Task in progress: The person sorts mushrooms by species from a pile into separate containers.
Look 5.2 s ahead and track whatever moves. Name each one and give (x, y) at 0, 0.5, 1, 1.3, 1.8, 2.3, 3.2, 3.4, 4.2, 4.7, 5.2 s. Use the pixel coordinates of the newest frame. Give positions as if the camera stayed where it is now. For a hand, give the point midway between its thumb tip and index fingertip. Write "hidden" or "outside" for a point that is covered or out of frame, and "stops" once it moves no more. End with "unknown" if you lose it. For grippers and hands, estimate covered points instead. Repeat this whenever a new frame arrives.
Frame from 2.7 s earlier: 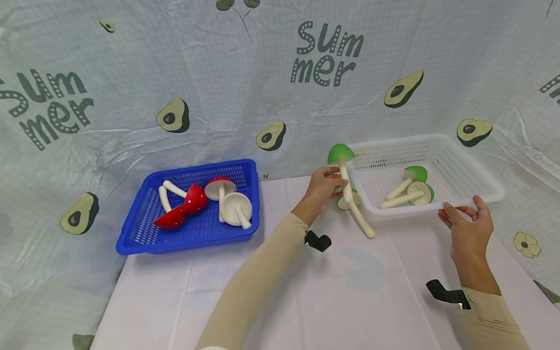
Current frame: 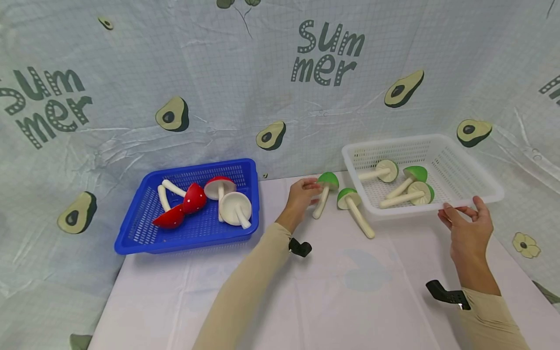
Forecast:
green-capped toy mushroom: (326, 189) (326, 189) (329, 190) (327, 190) (326, 190) (322, 181) (336, 170) (340, 168) (352, 165) (356, 164) (361, 164)
left hand: (316, 184) (317, 193) (320, 200) (321, 202) (323, 201) (321, 194) (335, 182) (339, 180) (351, 177) (356, 176) (360, 176)

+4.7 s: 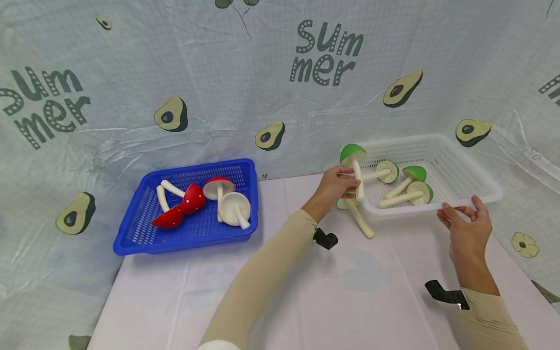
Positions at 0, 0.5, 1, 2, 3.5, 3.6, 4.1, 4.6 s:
green-capped toy mushroom: (355, 164) (360, 164) (372, 176) (403, 188) stops
left hand: (355, 176) (359, 175) (362, 176) (335, 185) (340, 205) (340, 205) (342, 207) (347, 212)

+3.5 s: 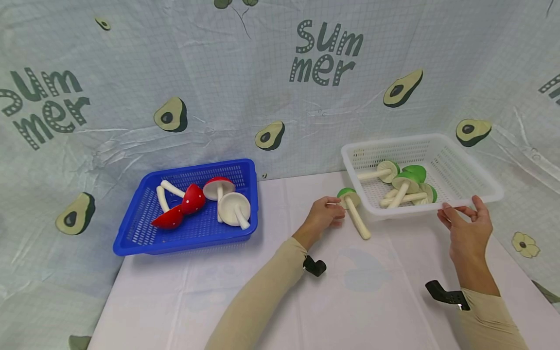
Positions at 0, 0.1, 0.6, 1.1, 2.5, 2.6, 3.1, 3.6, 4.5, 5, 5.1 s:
green-capped toy mushroom: (352, 207) (351, 207) (351, 207) (350, 207) (339, 197) (339, 195) (340, 187) (347, 181) (358, 174) (361, 170) (363, 169)
left hand: (340, 205) (340, 205) (342, 207) (347, 212) (337, 201) (337, 199) (339, 192) (344, 186) (355, 178) (359, 174) (360, 174)

